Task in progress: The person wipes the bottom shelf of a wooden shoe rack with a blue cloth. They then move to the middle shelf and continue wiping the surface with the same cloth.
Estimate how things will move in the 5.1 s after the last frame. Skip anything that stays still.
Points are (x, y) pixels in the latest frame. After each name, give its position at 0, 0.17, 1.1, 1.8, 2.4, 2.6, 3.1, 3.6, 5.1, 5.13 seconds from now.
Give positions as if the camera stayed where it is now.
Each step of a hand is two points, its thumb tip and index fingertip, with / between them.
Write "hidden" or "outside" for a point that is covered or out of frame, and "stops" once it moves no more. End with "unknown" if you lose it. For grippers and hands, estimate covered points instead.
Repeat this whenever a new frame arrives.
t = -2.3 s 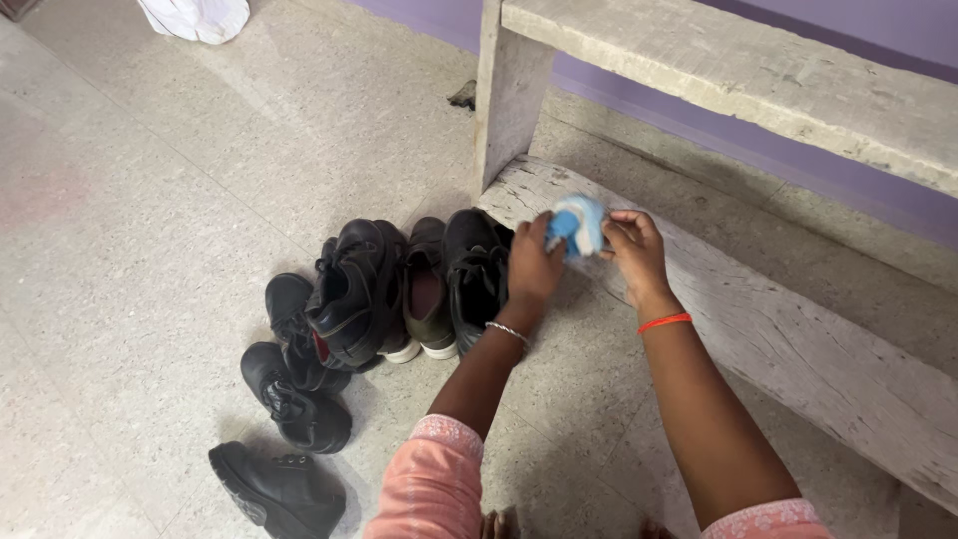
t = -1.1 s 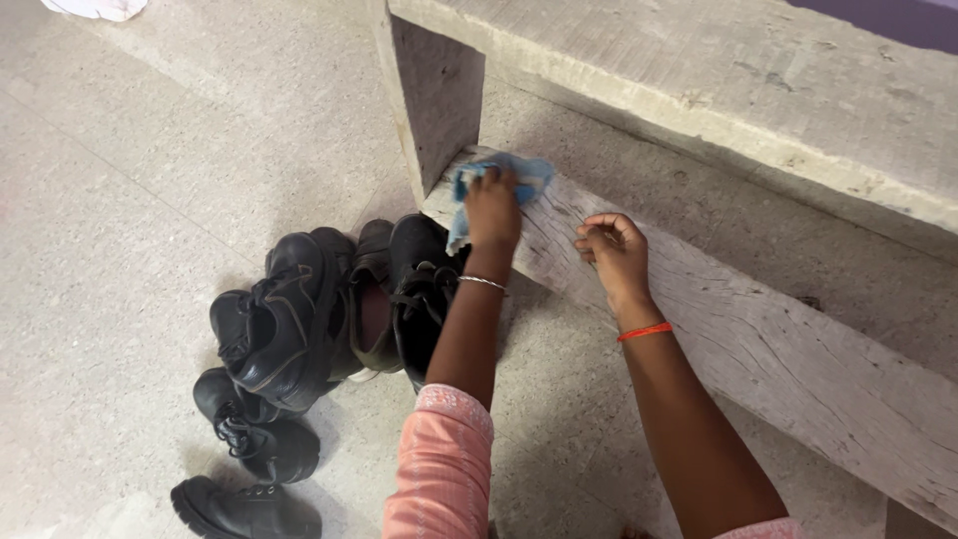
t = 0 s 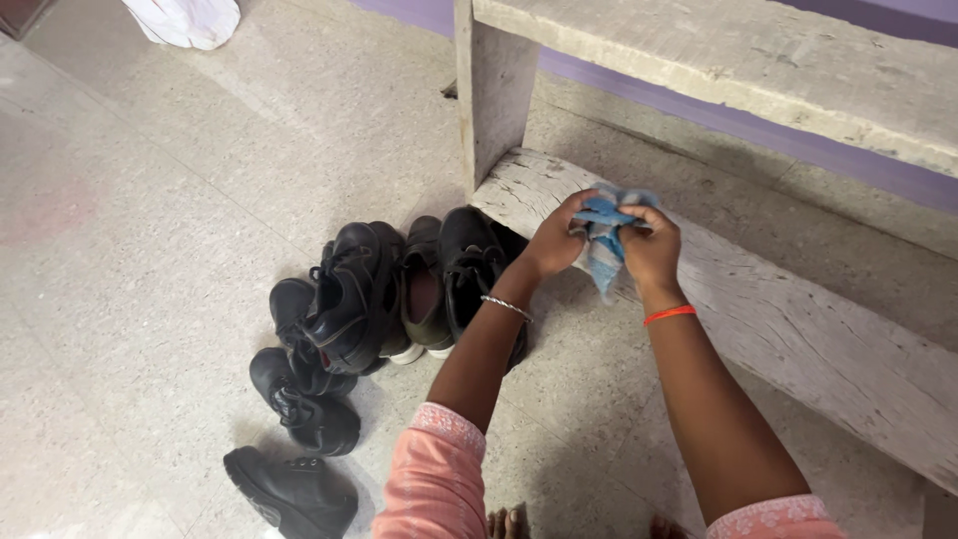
blue and white cloth: (606, 228) (612, 222) (636, 224) (639, 279) (790, 313) (776, 286) (698, 270) (926, 346) (919, 365) (917, 365)
left hand: (580, 240)/(598, 194) (570, 247)/(569, 200) (586, 304)/(575, 244) (597, 316)/(588, 253) (654, 330)/(653, 264) (661, 340)/(662, 274) (653, 346)/(661, 278) (704, 382)/(734, 320) (755, 411)/(796, 351) (756, 411)/(797, 351)
right hand: (622, 229)/(618, 210) (630, 234)/(632, 211) (650, 252)/(646, 230) (629, 315)/(623, 262) (784, 352)/(793, 320) (759, 323)/(785, 293) (721, 321)/(710, 283) (897, 378)/(929, 359) (891, 398)/(901, 366) (893, 400)/(901, 369)

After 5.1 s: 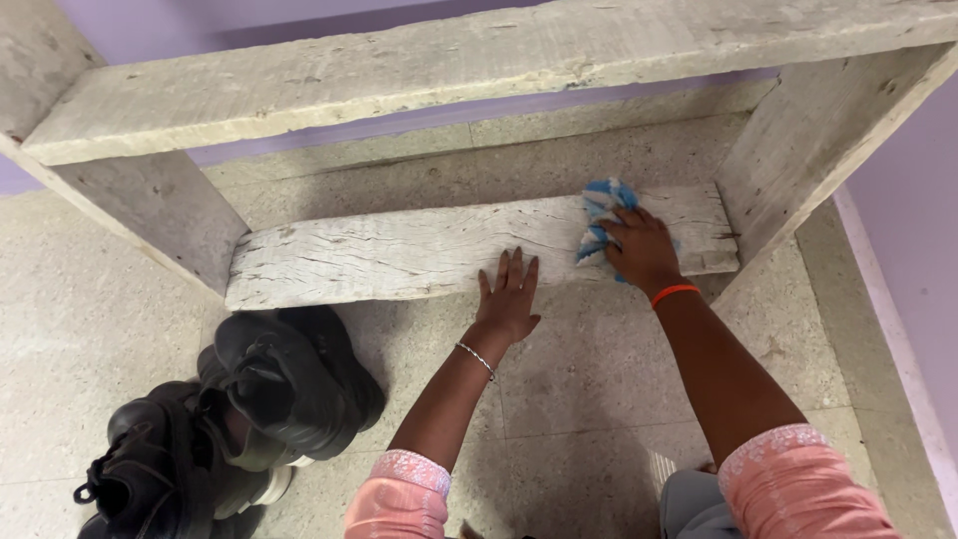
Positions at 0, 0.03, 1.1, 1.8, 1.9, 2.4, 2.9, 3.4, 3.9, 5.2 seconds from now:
blue and white cloth: (608, 214) (608, 215) (663, 213) (579, 236) (594, 240) (557, 245) (470, 266) (492, 238) (436, 234) (342, 262)
left hand: (539, 320)/(533, 258) (539, 320)/(533, 258) (524, 321)/(518, 257) (487, 327)/(477, 265) (485, 329)/(475, 266) (476, 327)/(464, 263) (444, 312)/(415, 257) (445, 320)/(426, 269) (421, 317)/(375, 277) (382, 295)/(357, 265)
right hand: (609, 248)/(601, 222) (612, 248)/(604, 224) (661, 230)/(669, 212) (589, 254)/(580, 206) (603, 258)/(591, 209) (569, 262)/(573, 207) (494, 275)/(477, 232) (510, 247)/(514, 223) (462, 250)/(457, 220) (389, 288)/(396, 240)

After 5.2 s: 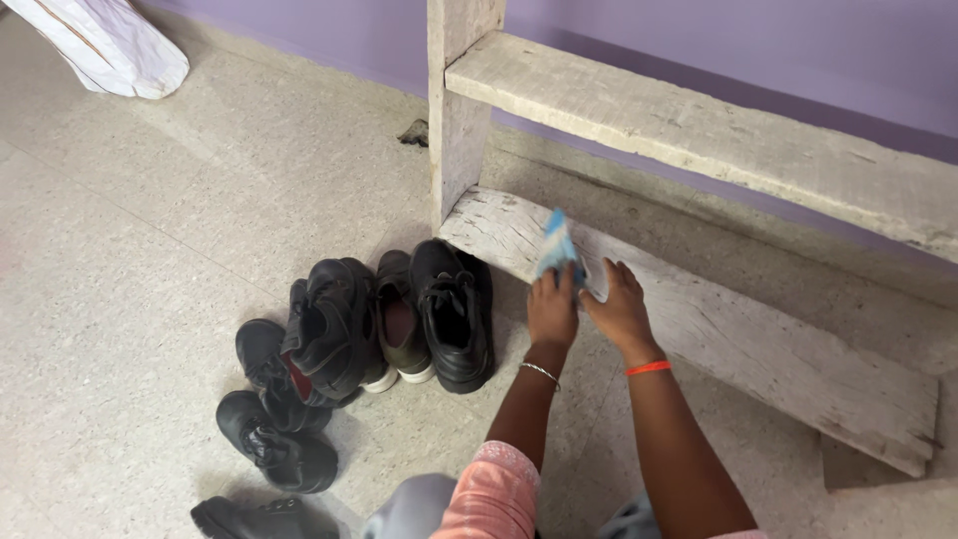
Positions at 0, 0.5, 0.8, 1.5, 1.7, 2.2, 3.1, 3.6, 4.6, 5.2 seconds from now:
blue and white cloth: (558, 252) (544, 230) (550, 228) (491, 199) (495, 204) (467, 226) (568, 261) (595, 269) (582, 249) (641, 270)
left hand: (572, 296)/(570, 261) (549, 279)/(546, 238) (574, 273)/(567, 239) (503, 241)/(508, 214) (502, 235)/(504, 216) (486, 249)/(482, 249) (550, 257)/(533, 244) (552, 291)/(555, 268) (558, 313)/(547, 266) (583, 325)/(570, 277)
right hand: (582, 294)/(608, 259) (564, 286)/(583, 258) (564, 275)/(581, 248) (542, 276)/(553, 255) (544, 277)/(554, 257) (553, 279)/(563, 259) (583, 289)/(583, 280) (615, 263)/(619, 235) (576, 297)/(560, 268) (632, 319)/(634, 289)

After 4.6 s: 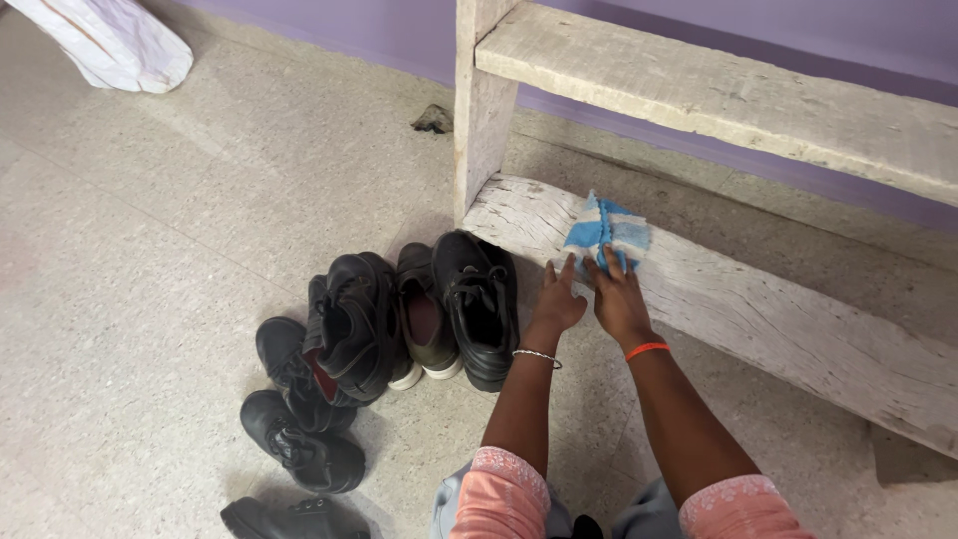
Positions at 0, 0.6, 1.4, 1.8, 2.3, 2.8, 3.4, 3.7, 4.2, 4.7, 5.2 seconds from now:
blue and white cloth: (606, 235) (670, 255) (695, 281) (711, 290) (701, 297) (699, 292) (708, 287) (763, 294) (758, 286) (774, 293) (753, 284)
left hand: (582, 302)/(569, 253) (609, 314)/(594, 264) (652, 339)/(637, 282) (647, 355)/(652, 298) (615, 361)/(609, 302) (577, 313)/(594, 279) (618, 343)/(646, 289) (628, 343)/(654, 290) (624, 339)/(648, 282) (636, 339)/(659, 282) (648, 341)/(675, 285)
right hand: (601, 286)/(584, 256) (661, 306)/(662, 274) (697, 325)/(689, 299) (705, 340)/(706, 317) (660, 338)/(685, 308) (663, 331)/(680, 293) (694, 336)/(684, 307) (725, 316)/(732, 295) (750, 327)/(760, 302) (741, 319)/(752, 296) (748, 326)/(749, 300)

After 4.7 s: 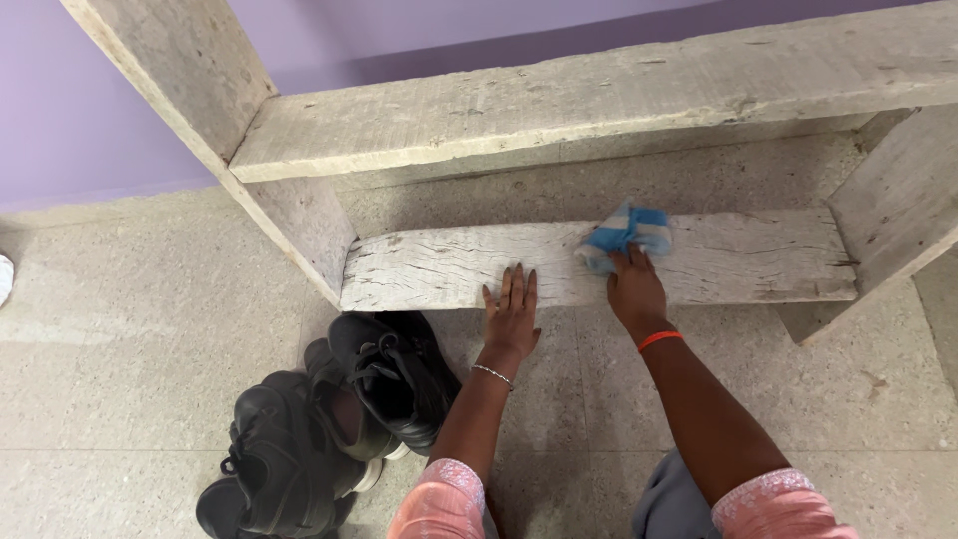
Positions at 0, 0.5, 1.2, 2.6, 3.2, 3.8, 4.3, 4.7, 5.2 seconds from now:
blue and white cloth: (626, 237) (612, 233) (691, 242) (804, 240) (800, 254) (696, 264) (653, 251) (704, 240) (715, 222)
left hand: (539, 331)/(531, 273) (549, 328)/(544, 269) (611, 327)/(617, 265) (605, 322)/(610, 263) (594, 329)/(600, 269) (586, 331)/(592, 270) (576, 333)/(583, 272) (572, 335)/(581, 274) (567, 338)/(575, 279)
right hand: (611, 272)/(611, 246) (626, 271)/(617, 247) (711, 283)/(700, 269) (791, 278)/(803, 269) (777, 275)/(782, 268) (715, 295)/(722, 236) (666, 275)/(656, 253) (688, 276)/(691, 255) (702, 252)/(711, 229)

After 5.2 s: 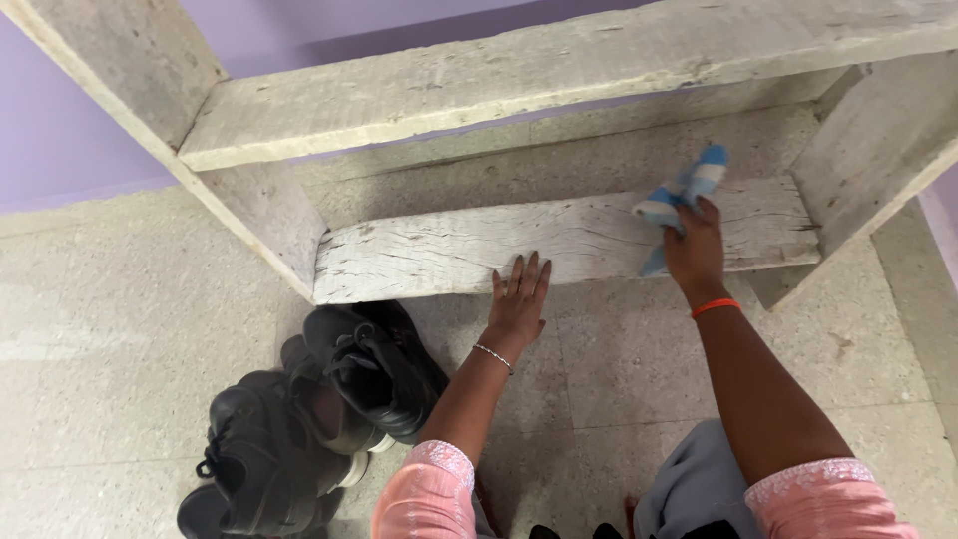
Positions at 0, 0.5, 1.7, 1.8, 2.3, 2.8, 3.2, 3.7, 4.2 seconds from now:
blue and white cloth: (681, 198) (670, 194) (565, 275) (582, 250) (598, 248) (544, 232) (544, 249) (533, 259) (522, 241)
left hand: (542, 322)/(547, 262) (505, 329)/(494, 267) (532, 301)/(523, 236) (535, 301)/(528, 236) (561, 300)/(543, 231) (535, 291)/(532, 251) (560, 305)/(550, 259) (508, 288)/(519, 266) (508, 273)/(521, 237)
right hand: (670, 229)/(678, 205) (650, 230)/(658, 209) (583, 289)/(568, 271) (600, 266)/(588, 247) (607, 279)/(601, 259) (553, 270)/(542, 245) (579, 254)/(579, 234) (580, 264)/(577, 250) (553, 274)/(550, 257)

